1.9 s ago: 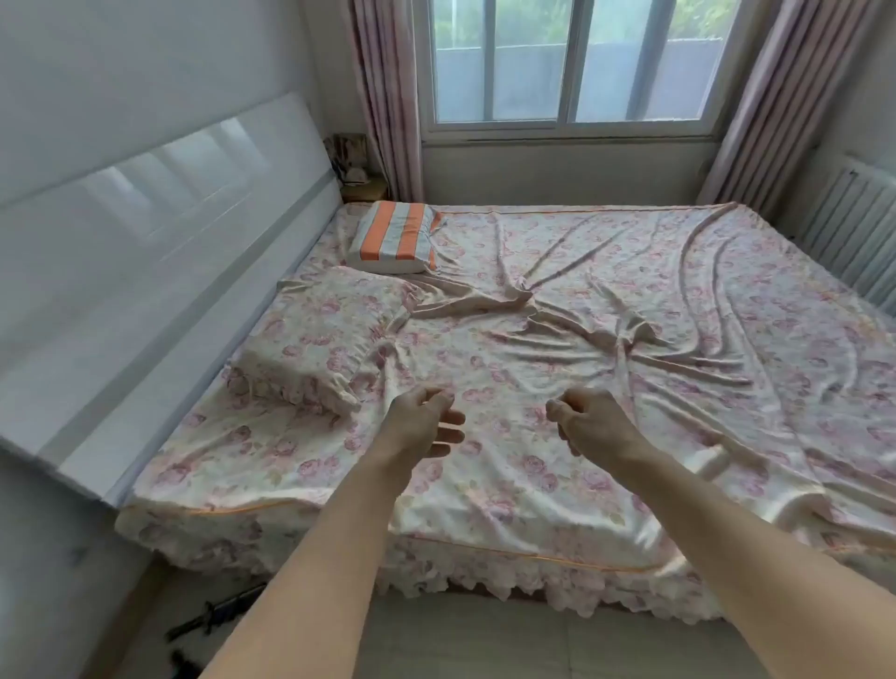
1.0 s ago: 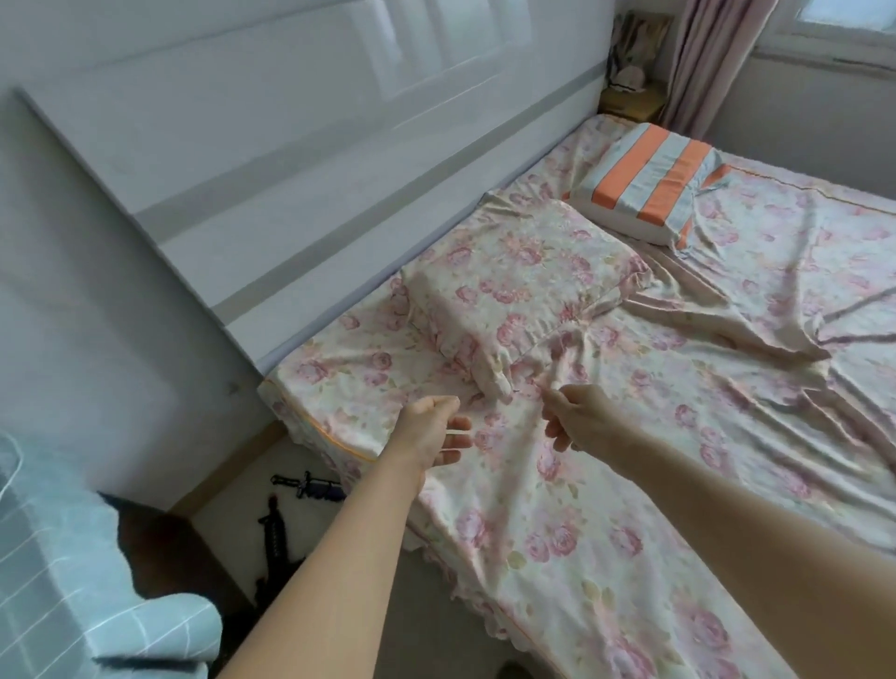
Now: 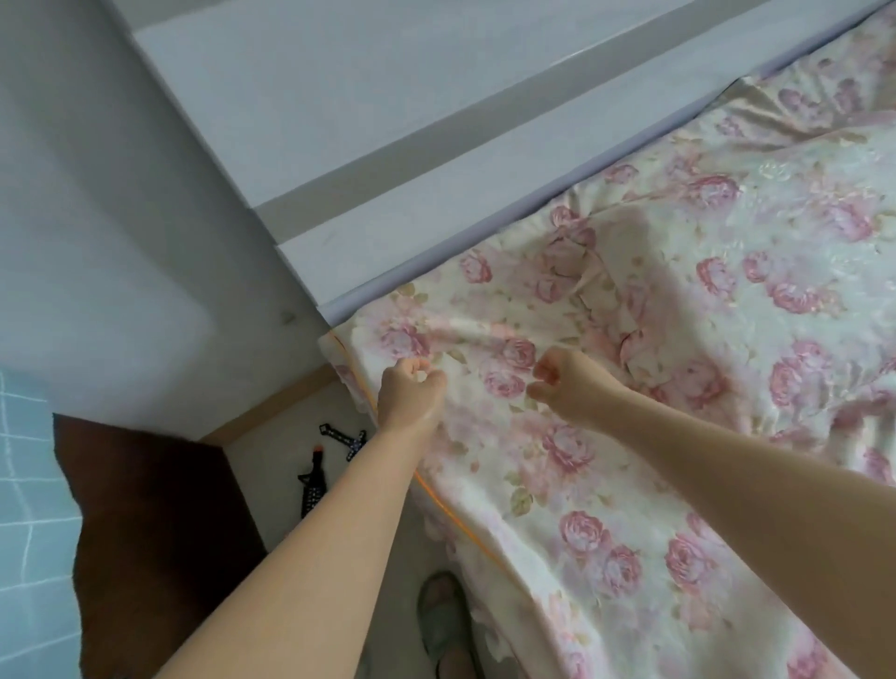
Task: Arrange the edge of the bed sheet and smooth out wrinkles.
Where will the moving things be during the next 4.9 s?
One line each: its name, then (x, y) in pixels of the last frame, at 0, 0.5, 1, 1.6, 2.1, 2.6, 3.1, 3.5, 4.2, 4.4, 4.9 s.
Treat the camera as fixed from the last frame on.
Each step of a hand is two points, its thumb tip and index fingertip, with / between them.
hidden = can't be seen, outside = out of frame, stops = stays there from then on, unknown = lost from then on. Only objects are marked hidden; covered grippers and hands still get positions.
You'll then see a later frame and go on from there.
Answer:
pink floral bed sheet with orange piping: (630, 490) (547, 435) (534, 396) (518, 392) (496, 374) (526, 391) (566, 411) (599, 486) (663, 612) (676, 579) (787, 626)
left hand: (439, 370)/(433, 361) (382, 374)/(354, 366) (350, 328)/(344, 340) (353, 342)/(345, 359) (347, 330)/(338, 345) (444, 357)/(438, 339) (460, 371)/(449, 321) (541, 430)/(527, 379) (577, 474)/(562, 419) (581, 479)/(573, 428) (669, 584)/(644, 517)
right hand: (529, 382)/(541, 381) (520, 341)/(523, 336) (504, 294)/(499, 294) (470, 295)/(475, 289) (460, 253)/(454, 249) (461, 262)/(463, 257) (479, 453)/(471, 408) (558, 383)/(560, 342) (625, 522)/(618, 469) (691, 502)/(689, 453) (686, 583)/(674, 529)

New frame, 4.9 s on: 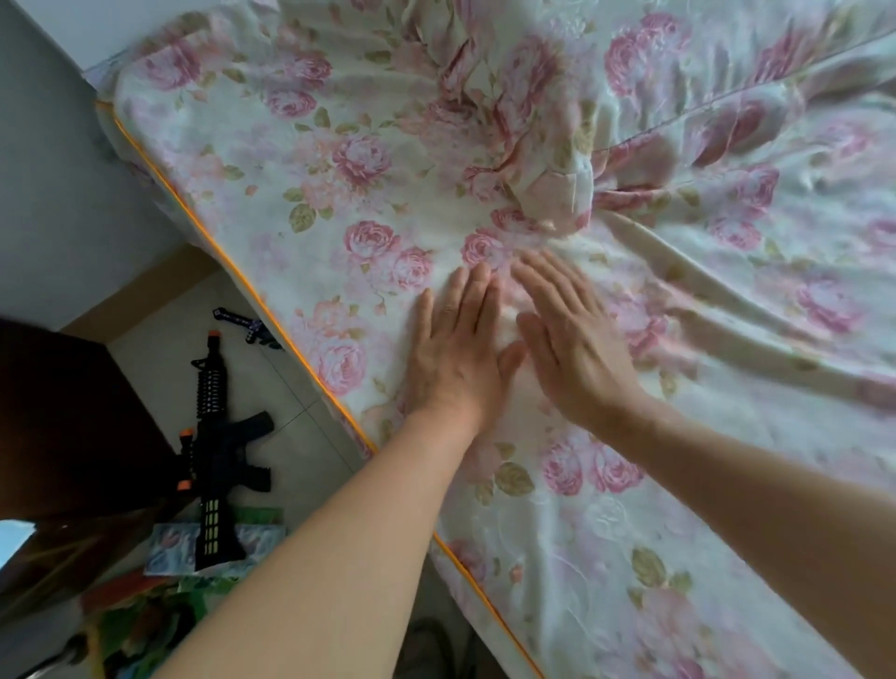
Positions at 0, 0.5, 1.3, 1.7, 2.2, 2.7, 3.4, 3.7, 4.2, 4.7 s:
pink floral bed sheet with orange piping: (644, 350) (599, 413) (743, 521) (760, 554) (773, 580) (858, 655) outside outside outside outside
left hand: (519, 332)/(493, 268) (510, 341)/(481, 282) (658, 547)/(618, 475) (662, 653)/(599, 591) outside/(548, 673) outside/(669, 629) outside/(674, 634) outside outside outside
right hand: (524, 310)/(518, 262) (650, 393)/(675, 334) (790, 506)/(818, 433) (838, 519)/(842, 495) (874, 524)/(877, 503) outside outside outside outside outside

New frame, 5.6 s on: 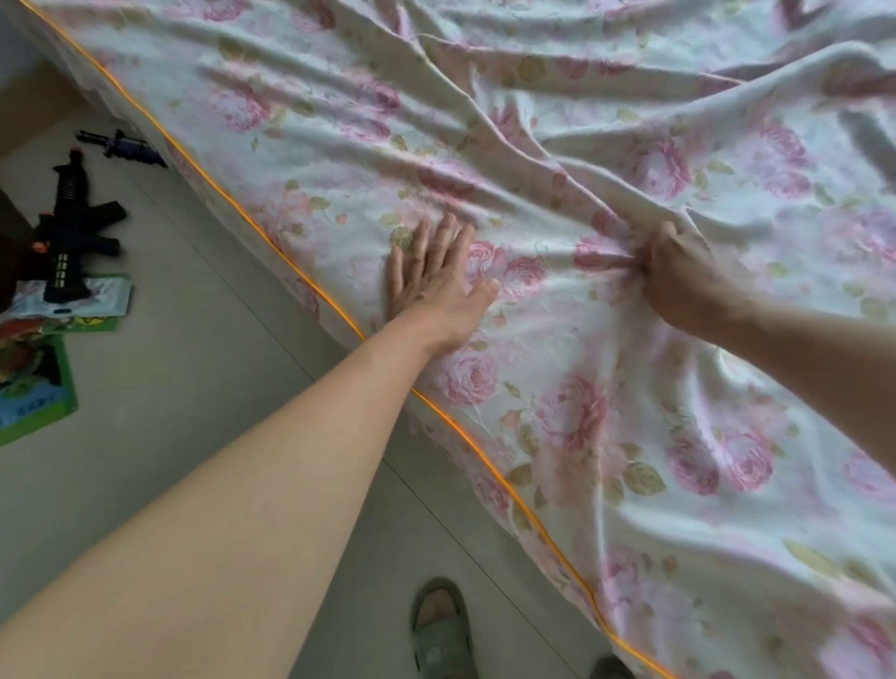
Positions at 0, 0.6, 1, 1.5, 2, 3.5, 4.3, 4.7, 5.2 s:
pink floral bed sheet with orange piping: (574, 266) (697, 313) (754, 359) (797, 396) (857, 453) outside outside outside outside
left hand: (491, 275)/(465, 213) (588, 379)/(573, 314) (587, 375)/(573, 319) (754, 517)/(717, 444) (745, 519)/(723, 448) outside outside outside outside
right hand: (658, 260)/(661, 254) (735, 364)/(772, 330) (833, 367)/(830, 351) (845, 410)/(832, 407) outside outside outside outside outside

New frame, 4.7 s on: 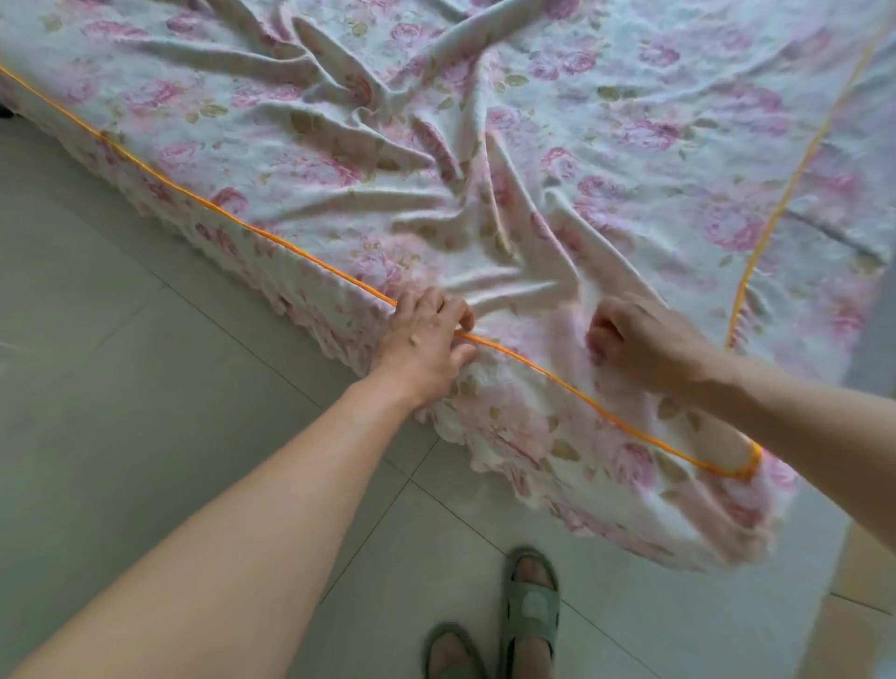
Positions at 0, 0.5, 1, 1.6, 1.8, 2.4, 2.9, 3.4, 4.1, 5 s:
pink floral bed sheet with orange piping: (518, 210) (534, 229) (579, 235) (617, 229) (625, 223) (649, 224) (687, 202) (689, 195) (672, 156) (720, 112)
left hand: (474, 341)/(467, 320) (540, 376)/(528, 365) (579, 434)/(589, 425) (668, 506)/(659, 501) (695, 496)/(680, 496) (849, 425)/(783, 401) (832, 431)/(811, 421) (872, 362)/(839, 351) (878, 289)/(860, 278) outside/(895, 211)
right hand: (595, 335)/(598, 346) (690, 461)/(712, 468) (706, 528)/(723, 509) (758, 523)/(764, 523) (758, 493)/(789, 509) (831, 343)/(818, 351) (864, 353)/(852, 347) (891, 306)/(871, 289) outside outside/(893, 195)

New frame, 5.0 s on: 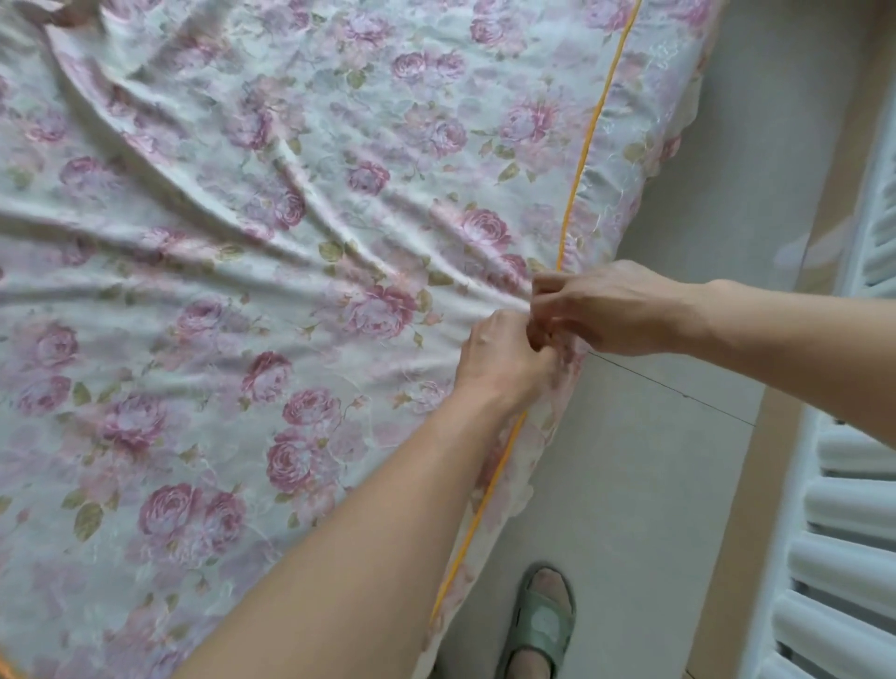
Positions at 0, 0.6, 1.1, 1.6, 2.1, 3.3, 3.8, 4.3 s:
pink floral bed sheet with orange piping: (294, 280) (335, 236) (368, 181) (403, 132) (409, 95) (438, 39) (428, 31) outside
left hand: (549, 342)/(546, 351) (572, 256)/(561, 270) (600, 243)/(586, 248) (613, 168)/(606, 167) (637, 155)/(616, 161) (573, 65)/(540, 28) (547, 20)/outside outside
right hand: (558, 321)/(547, 328) (595, 227)/(584, 234) (626, 208)/(596, 202) (644, 133)/(619, 125) (652, 112)/(637, 120) (606, 7)/(609, 3) outside outside

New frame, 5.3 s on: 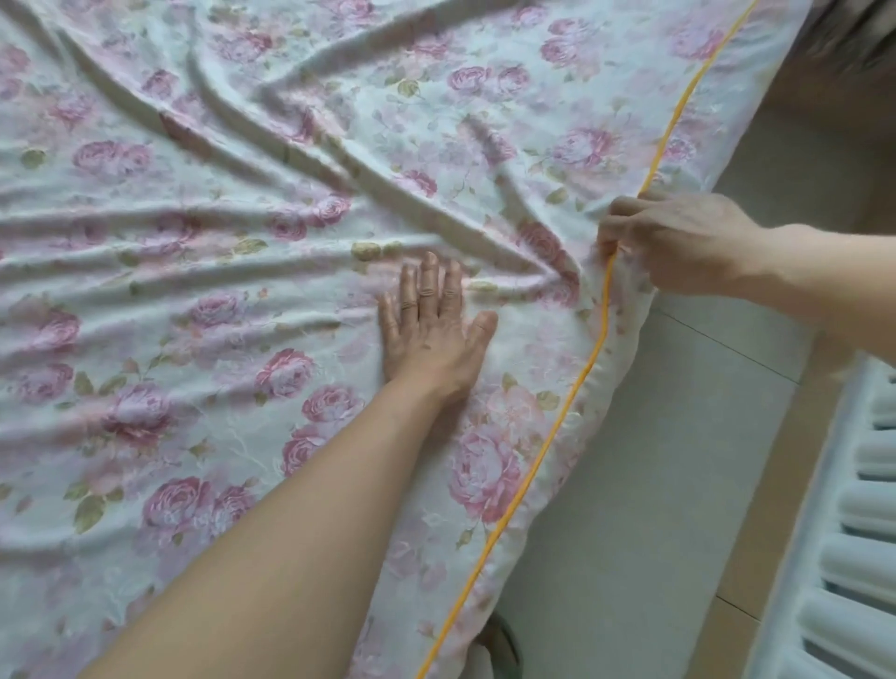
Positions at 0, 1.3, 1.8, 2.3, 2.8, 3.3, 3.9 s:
pink floral bed sheet with orange piping: (322, 294) (355, 174) (396, 156) (429, 132) (475, 80) (520, 32) (551, 5)
left hand: (487, 308)/(449, 254) (535, 201)/(505, 158) (518, 165)/(460, 134) (562, 130)/(518, 93) (645, 100)/(610, 58) (683, 65)/(636, 37) (731, 21)/outside
right hand: (643, 251)/(612, 248) (550, 113)/(541, 105) (564, 93)/(582, 91) (654, 66)/(620, 35) (766, 55)/(730, 59) (775, 59)/(766, 62) outside

